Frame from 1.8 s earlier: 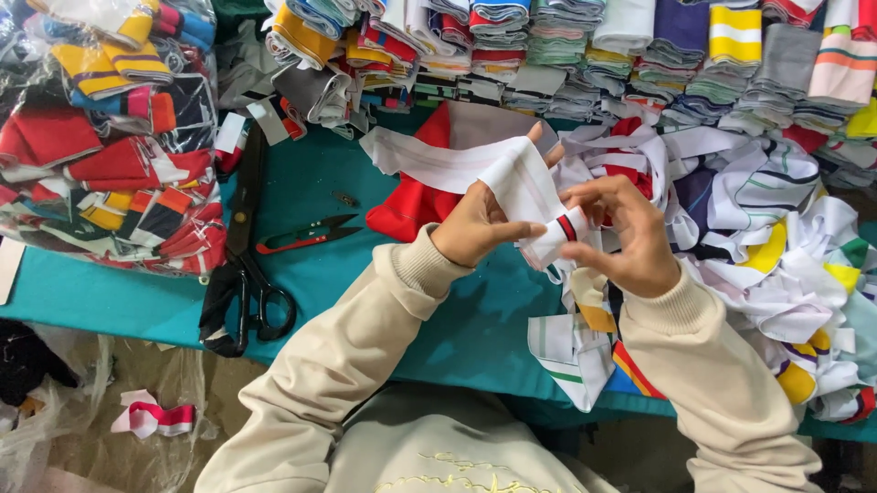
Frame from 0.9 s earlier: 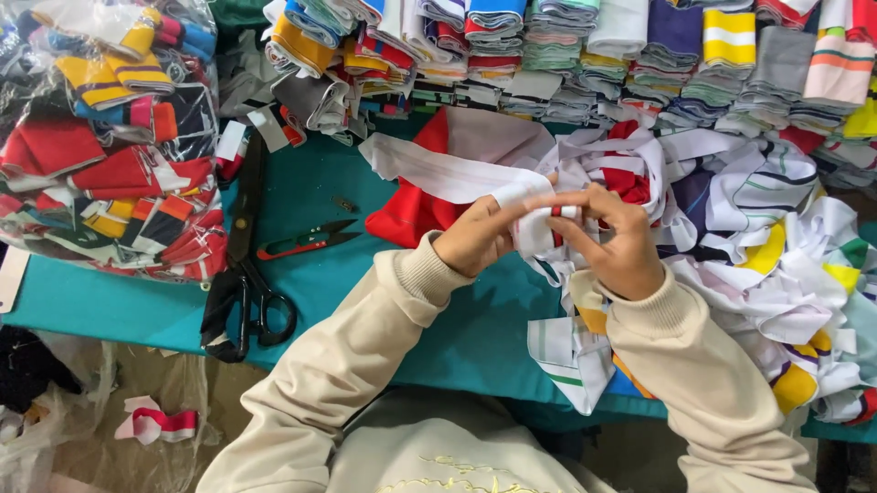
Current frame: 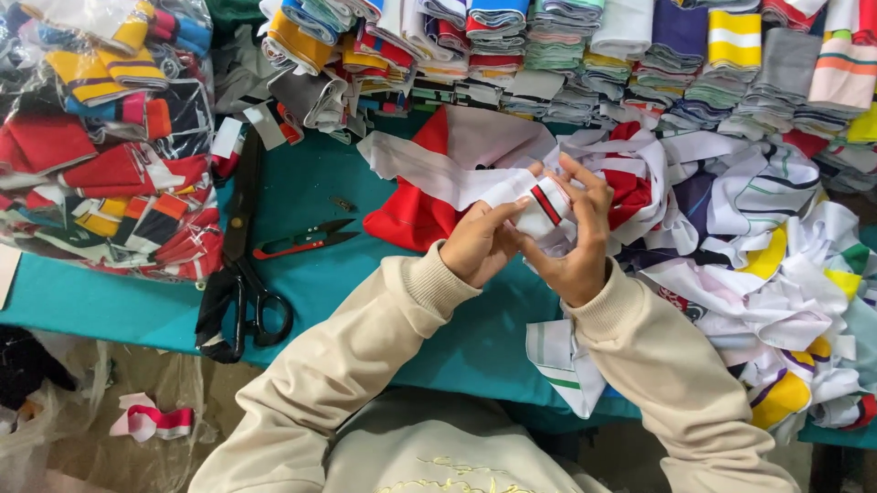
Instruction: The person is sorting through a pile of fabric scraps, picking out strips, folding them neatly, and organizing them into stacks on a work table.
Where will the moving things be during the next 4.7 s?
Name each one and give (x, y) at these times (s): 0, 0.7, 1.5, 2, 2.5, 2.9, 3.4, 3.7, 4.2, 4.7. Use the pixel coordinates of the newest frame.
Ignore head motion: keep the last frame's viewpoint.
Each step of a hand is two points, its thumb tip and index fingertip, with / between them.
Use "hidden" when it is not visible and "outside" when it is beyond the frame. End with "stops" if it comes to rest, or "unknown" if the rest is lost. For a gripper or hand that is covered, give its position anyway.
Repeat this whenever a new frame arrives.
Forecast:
white fabric strip with red and black stripe: (534, 205) (528, 208) (510, 204) (512, 216) (523, 222) (530, 225) (529, 223) (528, 204) (525, 215) (529, 208)
left hand: (530, 194)/(540, 187) (525, 185)/(543, 170) (512, 175)/(525, 170) (518, 193)/(519, 189) (524, 186)/(527, 198) (522, 208)/(511, 224) (525, 185)/(525, 216) (526, 189)/(534, 188) (522, 194)/(536, 197) (541, 211)/(550, 196)
right hand: (511, 228)/(550, 177) (570, 207)/(583, 168) (540, 215)/(544, 192) (541, 215)/(528, 218) (543, 225)/(533, 217) (545, 226)/(540, 217) (546, 220)/(542, 202) (549, 209)/(569, 183) (550, 220)/(538, 216) (554, 212)/(555, 193)

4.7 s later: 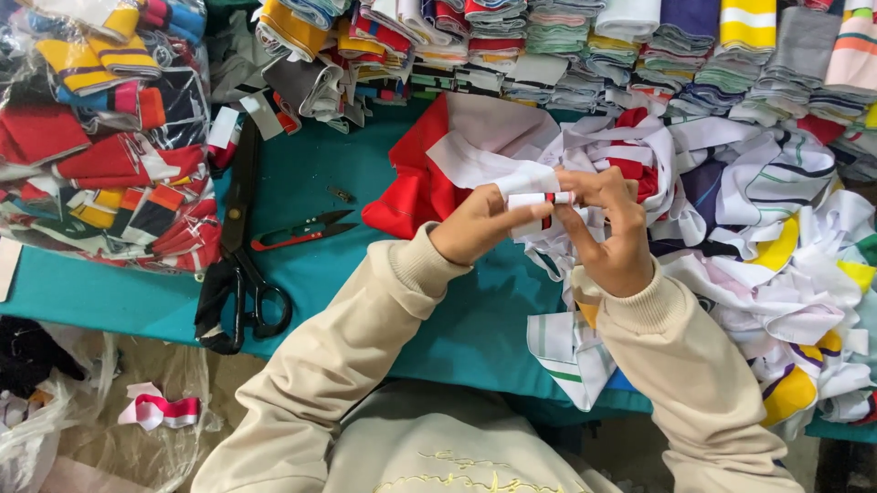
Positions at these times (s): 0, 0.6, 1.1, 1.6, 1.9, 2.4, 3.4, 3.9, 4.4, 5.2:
white fabric strip with red and black stripe: (532, 200) (519, 194) (531, 216) (533, 200) (522, 202) (536, 205) (528, 190) (549, 177) (538, 185) (507, 221)
left hand: (543, 203)/(553, 188) (511, 172)/(520, 175) (536, 184)/(544, 185) (539, 192)/(546, 193) (525, 179)/(537, 190) (538, 177)/(552, 170) (531, 188)/(539, 177) (542, 196)/(551, 164) (545, 188)/(547, 177) (502, 230)/(507, 221)
right hand: (557, 204)/(558, 184) (551, 203)/(534, 201) (552, 214)/(542, 207) (558, 203)/(561, 183) (559, 209)/(540, 206) (555, 203)/(550, 193) (542, 206)/(539, 194) (562, 200)/(569, 182) (560, 204)/(571, 169) (515, 225)/(516, 209)

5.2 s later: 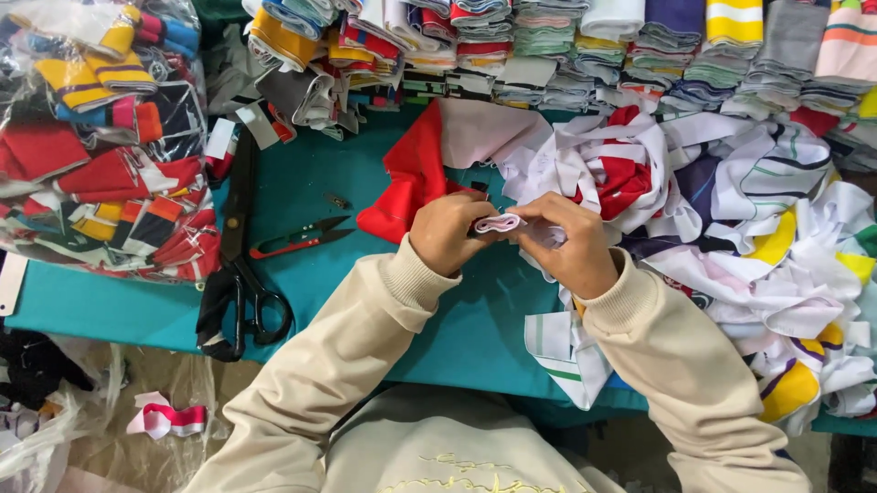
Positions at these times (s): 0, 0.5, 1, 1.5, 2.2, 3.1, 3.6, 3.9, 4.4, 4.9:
white fabric strip with red and black stripe: (499, 223) (505, 220) (562, 186) (827, 21) (796, 32) stops
white fabric strip with green stripe: (563, 357) (563, 357) (563, 357) (563, 357) (563, 357) (563, 357) (563, 278) (509, 220) (496, 145) (493, 206)
tangled bunch of white and red fabric scraps: (617, 175) (617, 175) (617, 175) (617, 175) (617, 175) (599, 187) (607, 187) stops
left hand: (497, 232)/(501, 223) (496, 230)/(492, 221) (507, 217)/(511, 193) (505, 208)/(505, 181) (503, 205)/(505, 180) (513, 224)/(507, 210) (536, 240)/(535, 231) (471, 170)/(472, 161) (401, 138)/(399, 122) (503, 220)/(498, 160)
right hand: (508, 227)/(509, 211) (508, 223)/(507, 209) (577, 186)/(575, 183) outside outside (587, 184)/(586, 162) (586, 156)/(589, 148) (516, 244)/(511, 232) (590, 154)/(579, 152) (489, 249)/(494, 225)

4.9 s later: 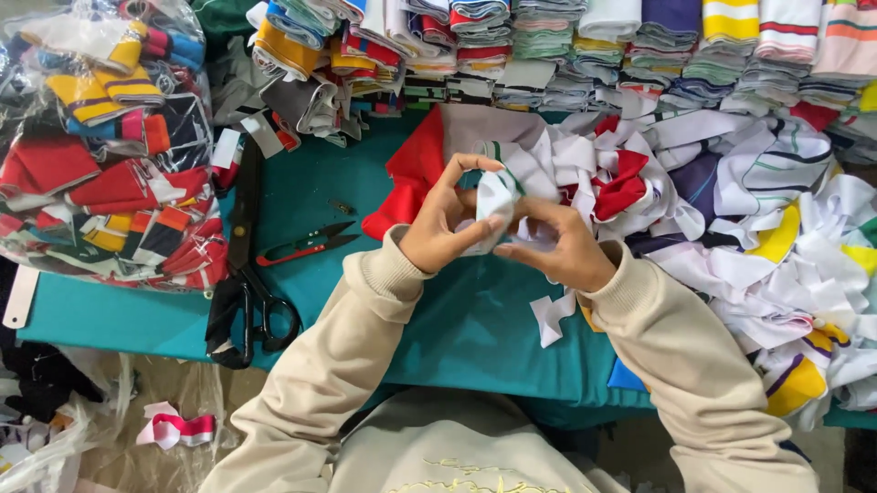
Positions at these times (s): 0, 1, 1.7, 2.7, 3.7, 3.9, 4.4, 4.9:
white fabric strip with green stripe: (493, 208) (507, 200) (510, 232) (505, 210) (498, 212) (493, 211) (502, 206) (491, 199)
left hand: (504, 222)/(497, 163) (485, 196)/(489, 220) (505, 207)/(497, 234) (496, 196)/(511, 199) (492, 199)/(504, 187) (493, 186)/(513, 182) (512, 209)/(520, 187) (494, 193)/(498, 174)
right hand: (490, 251)/(495, 228) (507, 217)/(520, 188) (517, 235)/(498, 241) (508, 220)/(517, 207) (507, 238)/(496, 234) (511, 235)/(499, 233) (520, 214)/(516, 197) (533, 202)/(536, 187)

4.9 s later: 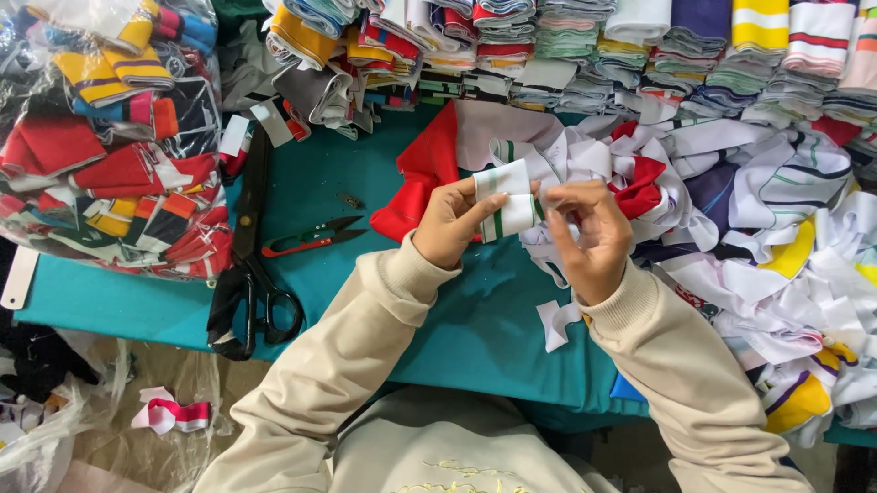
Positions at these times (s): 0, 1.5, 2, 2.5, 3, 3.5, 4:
white fabric strip with green stripe: (506, 201) (521, 209) (513, 205) (513, 209) (527, 211) (516, 203) (511, 205)
right hand: (548, 205)/(553, 190) (545, 206)/(551, 196) (538, 212)/(535, 203) (534, 240)/(529, 239) (542, 211)/(536, 197) (528, 218)/(540, 198) (522, 231)/(508, 234)

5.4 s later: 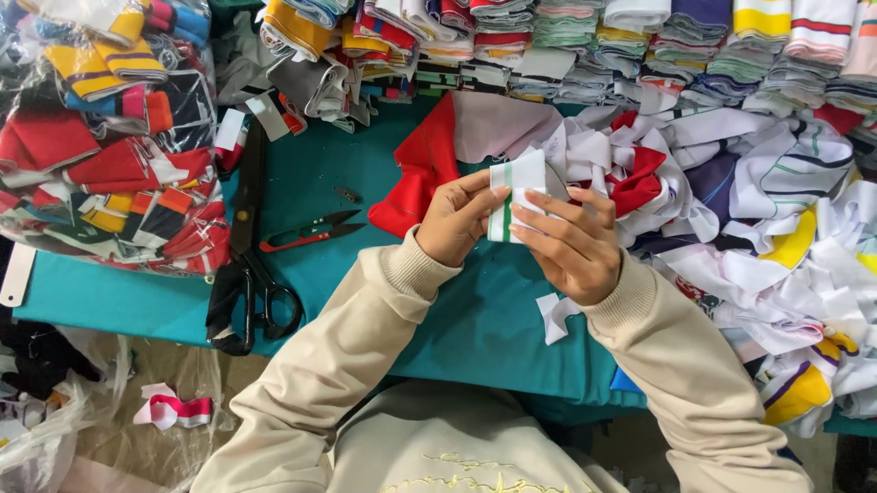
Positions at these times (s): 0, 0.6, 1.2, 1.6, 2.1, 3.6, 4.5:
left hand: (510, 189)/(517, 166) (523, 200)/(531, 183) (507, 191)/(514, 175) (511, 189)/(519, 172) (522, 203)/(525, 178) (515, 199)/(519, 169) (528, 205)/(524, 185)
right hand: (521, 231)/(509, 233) (546, 201)/(550, 184) (524, 216)/(511, 218) (533, 229)/(521, 227) (549, 202)/(550, 189) (529, 215)/(510, 217) (539, 204)/(545, 190)

